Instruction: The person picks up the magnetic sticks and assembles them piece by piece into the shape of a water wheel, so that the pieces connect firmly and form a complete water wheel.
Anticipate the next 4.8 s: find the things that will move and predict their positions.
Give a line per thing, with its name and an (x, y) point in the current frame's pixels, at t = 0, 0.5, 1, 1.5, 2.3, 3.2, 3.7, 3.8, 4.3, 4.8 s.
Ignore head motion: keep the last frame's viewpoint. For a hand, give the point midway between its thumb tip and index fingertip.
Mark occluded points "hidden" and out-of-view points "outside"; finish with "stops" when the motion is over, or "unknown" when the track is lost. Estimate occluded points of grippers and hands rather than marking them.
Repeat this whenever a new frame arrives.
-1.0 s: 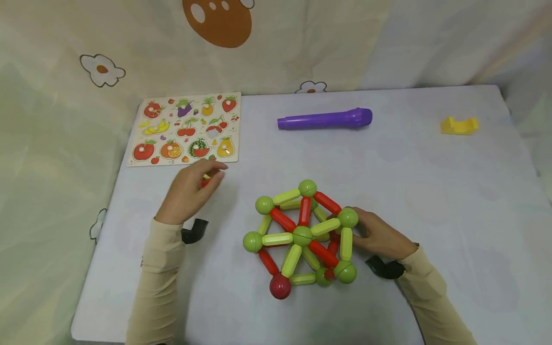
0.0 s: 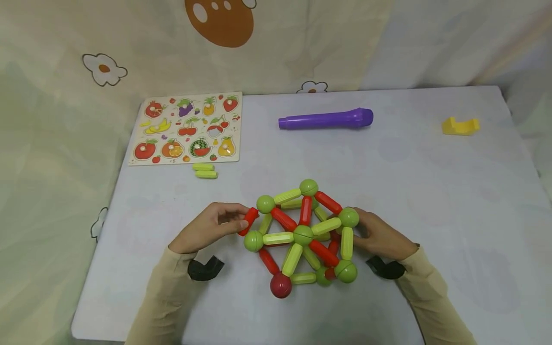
magnetic stick-and-ball water wheel: (302, 239) (305, 233) (305, 233) (305, 232) (299, 228) stops
light green magnetic stick: (287, 196) (292, 190) (292, 190) (292, 190) (299, 183) stops
red magnetic stick: (248, 221) (257, 216) (264, 219) (265, 218) (262, 201) stops
light green magnetic stick: (206, 174) (206, 174) (206, 174) (206, 174) (206, 174) (215, 185) (237, 242) (244, 244) (258, 244) (258, 240)
left hand: (251, 220) (261, 215) (267, 215) (267, 247) (257, 223) (217, 186) (240, 241) (246, 244) (263, 246) (238, 226)

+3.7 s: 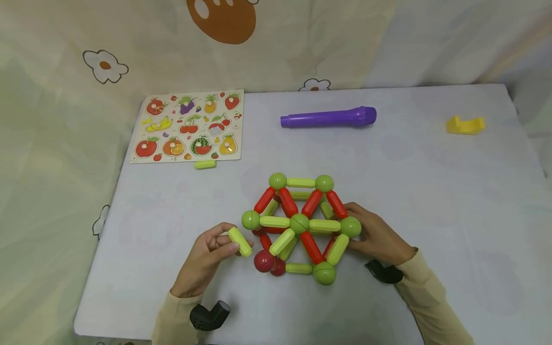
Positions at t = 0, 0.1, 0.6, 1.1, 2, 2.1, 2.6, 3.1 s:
light green magnetic stick: (240, 241) (246, 244) (261, 244) stops
light green magnetic stick: (205, 165) (205, 165) (205, 165) (205, 165) (246, 202) (278, 244) (305, 272) (306, 270)
left hand: (242, 240) (247, 243) (265, 245) (240, 225) (254, 205) (279, 240) (304, 276) (308, 273)

